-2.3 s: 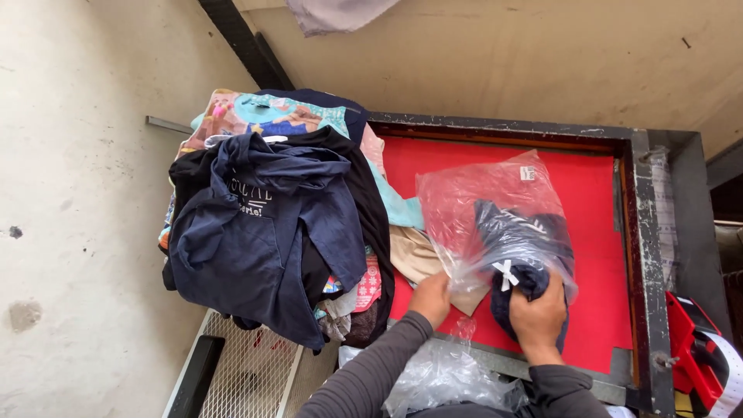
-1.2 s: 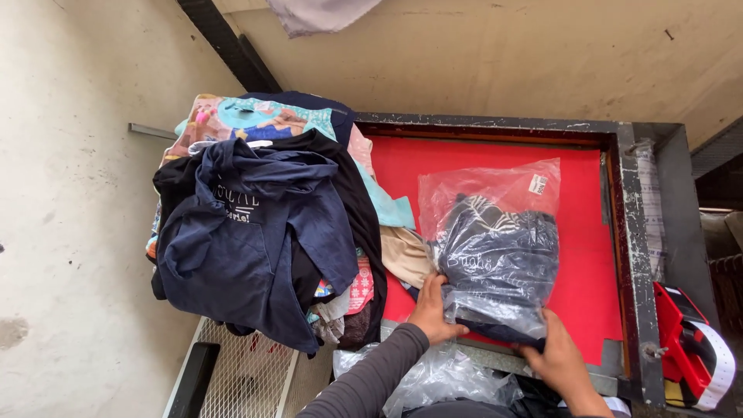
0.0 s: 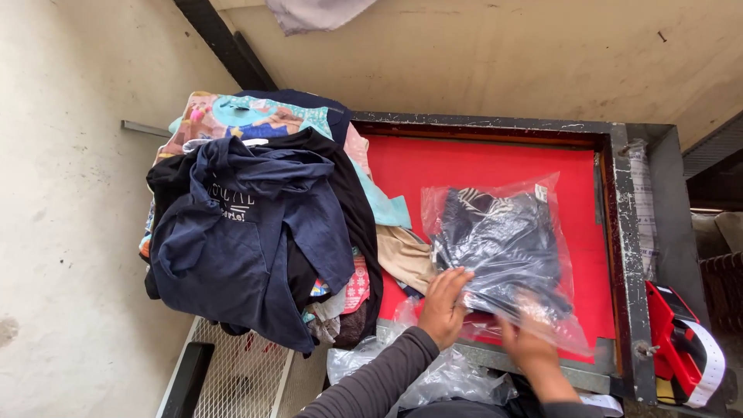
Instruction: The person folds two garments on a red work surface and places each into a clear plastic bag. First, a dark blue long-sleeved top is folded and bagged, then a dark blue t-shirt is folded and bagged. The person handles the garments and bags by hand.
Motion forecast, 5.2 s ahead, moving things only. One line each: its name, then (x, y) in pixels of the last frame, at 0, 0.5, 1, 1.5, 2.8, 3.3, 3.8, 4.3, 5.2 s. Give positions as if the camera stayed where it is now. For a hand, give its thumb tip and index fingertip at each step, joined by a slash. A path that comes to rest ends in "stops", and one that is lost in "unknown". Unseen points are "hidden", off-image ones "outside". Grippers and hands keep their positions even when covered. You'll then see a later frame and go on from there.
folded dark blue top with white lettering: (499, 253) (508, 244) (513, 248) (519, 258) (517, 242) (505, 267) stops
clear plastic bag: (499, 260) (511, 259) (504, 256) (513, 261) (502, 255) (497, 263) (491, 268) (493, 278) (489, 274)
left hand: (461, 301)/(472, 277) (487, 374)/(492, 327) (473, 303)/(449, 272) (470, 321)/(446, 266) (413, 319)/(418, 290) (402, 289)/(407, 262) (431, 284)/(428, 300) (426, 286)/(433, 281) (430, 283)/(423, 284)
right hand: (501, 321)/(513, 298) (511, 311)/(526, 282) (551, 283)/(579, 262) (549, 282)/(557, 272) (553, 353)/(560, 311) (597, 341)/(582, 324) (566, 343)/(552, 325) (592, 305)/(578, 301) (554, 273)/(560, 282)

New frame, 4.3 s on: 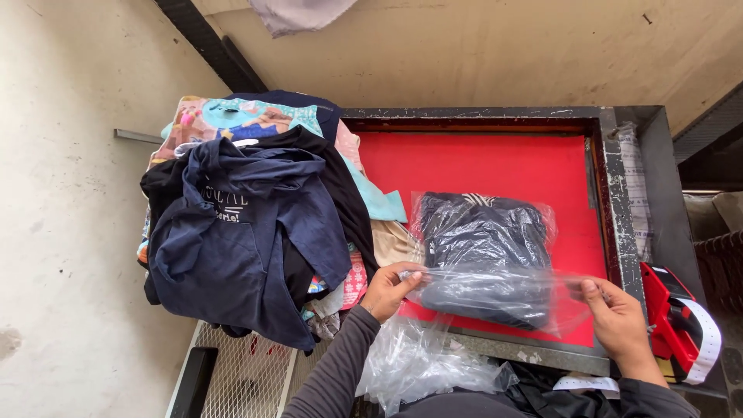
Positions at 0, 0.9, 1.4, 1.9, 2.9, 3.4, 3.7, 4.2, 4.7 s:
folded dark blue top with white lettering: (484, 255) (484, 255) (484, 255) (484, 255) (485, 244) (506, 255) (502, 250) (534, 174) (530, 176)
clear plastic bag: (485, 261) (483, 259) (484, 257) (485, 247) (488, 248) (505, 256) (502, 251) (530, 176) (526, 176)
clear plastic bag: hidden hidden hidden hidden hidden hidden hidden (428, 344) (425, 324)
left hand: (420, 273)/(427, 269) (426, 273)/(419, 274) (467, 287)/(462, 257) (466, 272)/(457, 233) (465, 263)/(455, 226) (433, 256)/(448, 268) (456, 276)/(448, 259) (410, 319)/(410, 322) (429, 269)/(421, 249)
right hand: (585, 283)/(571, 280) (548, 256)/(555, 264) (547, 257)/(563, 261) (496, 268)/(499, 242) (520, 272)/(524, 264) (458, 293)/(471, 262) (487, 320)/(484, 276) (504, 229)/(521, 190) (455, 302)/(452, 306)

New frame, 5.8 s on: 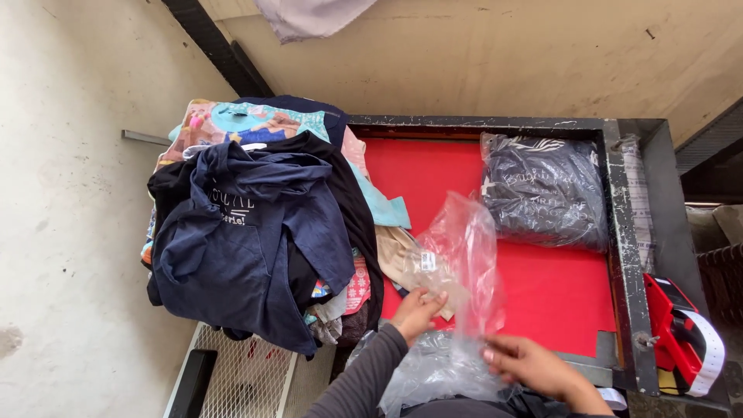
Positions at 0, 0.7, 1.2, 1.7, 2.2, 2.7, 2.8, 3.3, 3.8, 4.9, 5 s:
clear plastic bag: (461, 267) (470, 259) (531, 284) (528, 293) (539, 287) stops
navy hooded shirt with white print: (248, 239) (248, 239) (248, 239) (242, 234) (537, 277) (492, 297) (491, 300) (469, 293) (464, 308) (477, 279) (476, 282)
left hand: (440, 288)/(429, 289) (393, 234)/(376, 214) (457, 324)/(460, 311) (302, 190)/(283, 172) (477, 208)/(488, 208) (399, 304)/(388, 304) (433, 307)/(421, 297) (385, 257)/(387, 246) (387, 304)/(394, 295) (333, 295)/(339, 278) (347, 294)/(351, 272)
right hand: (491, 343)/(485, 338) (510, 290)/(515, 297) (505, 324)/(509, 291) (514, 315)/(518, 299) (473, 280)/(488, 251) (481, 360)/(483, 328) (484, 335)/(485, 317) (498, 358)/(503, 354) (514, 310)/(508, 302) (553, 389)/(540, 379) (527, 354)/(522, 341)

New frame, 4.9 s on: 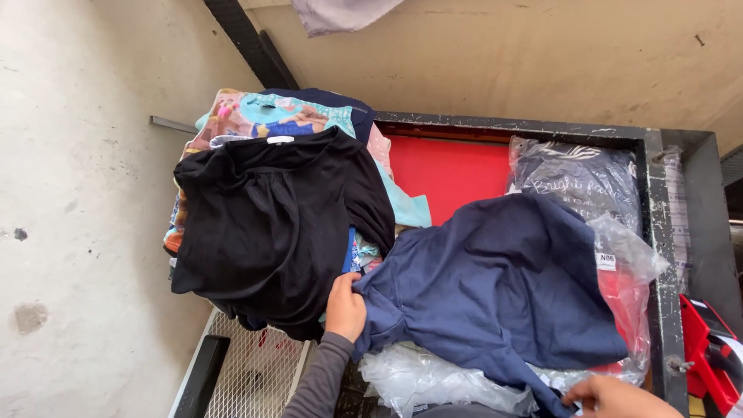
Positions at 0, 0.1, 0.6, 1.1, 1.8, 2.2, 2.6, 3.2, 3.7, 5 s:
navy hooded shirt with white print: (499, 288) (499, 291) (509, 292) (510, 296) (517, 301) (500, 293) (499, 293) (496, 291) (491, 284) (487, 279)
left hand: (352, 294)/(359, 277) (366, 294)/(372, 272) (405, 261)/(412, 250) (400, 292)/(385, 281) (431, 284)/(415, 279) (391, 267)/(380, 266) (419, 328)/(427, 311) (414, 316)/(420, 307) (410, 322)/(398, 316) (392, 319)/(391, 306)
right hand: (575, 408)/(561, 396) (550, 370)/(544, 356) (513, 339)/(543, 303) (492, 339)/(515, 317) (515, 335)/(520, 316) (499, 348)/(514, 306) (515, 381)/(518, 368) (516, 386)/(526, 365) (549, 358)/(544, 347) (545, 352)/(530, 337)

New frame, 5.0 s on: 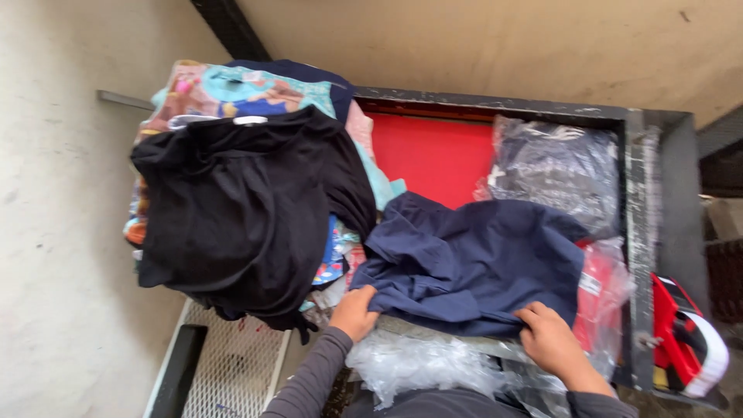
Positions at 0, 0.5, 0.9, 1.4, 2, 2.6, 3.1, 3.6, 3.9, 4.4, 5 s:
navy hooded shirt with white print: (470, 265) (473, 268) (473, 274) (453, 269) (459, 279) (457, 275) (459, 275) (456, 279) (458, 274) (462, 279) (458, 284)
left hand: (378, 311)/(376, 298) (376, 322)/(371, 310) (384, 257)/(367, 241) (367, 246)/(360, 232) (370, 312)/(371, 304) (377, 295)/(378, 284) (366, 287)/(362, 285) (375, 284)/(375, 285) (387, 306)/(380, 296) (400, 206)/(404, 196) (405, 246)/(382, 241)
right hand: (527, 333)/(513, 319) (535, 324)/(520, 312) (471, 292)/(483, 265) (433, 300)/(452, 263) (538, 367)/(540, 361) (442, 304)/(443, 298) (444, 312)/(445, 292) (450, 270)/(445, 264) (477, 300)/(470, 294) (490, 236)/(490, 227) (518, 288)/(509, 281)

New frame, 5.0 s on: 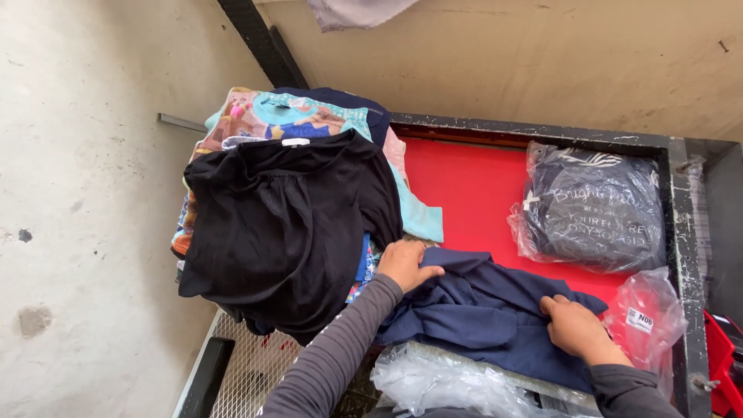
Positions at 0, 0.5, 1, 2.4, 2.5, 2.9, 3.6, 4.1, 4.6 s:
navy hooded shirt with white print: (493, 311) (493, 315) (497, 315) (488, 318) (484, 317) (488, 319) (486, 316) (490, 311) (467, 310)
left hand: (442, 268)/(418, 261) (434, 276)/(431, 272) (419, 292)/(424, 283) (451, 330)/(453, 301) (451, 332)/(453, 302) (452, 332)/(453, 302) (451, 333)/(455, 300) (472, 325)/(471, 299) (439, 272)/(429, 248)
right hand: (557, 321)/(547, 313) (495, 261)/(484, 253) (501, 338)/(501, 333) (576, 300)/(581, 293) (569, 309)/(576, 312) (576, 303)/(577, 301) (568, 306)/(604, 317) (584, 300)/(595, 299) (431, 347)/(421, 318)

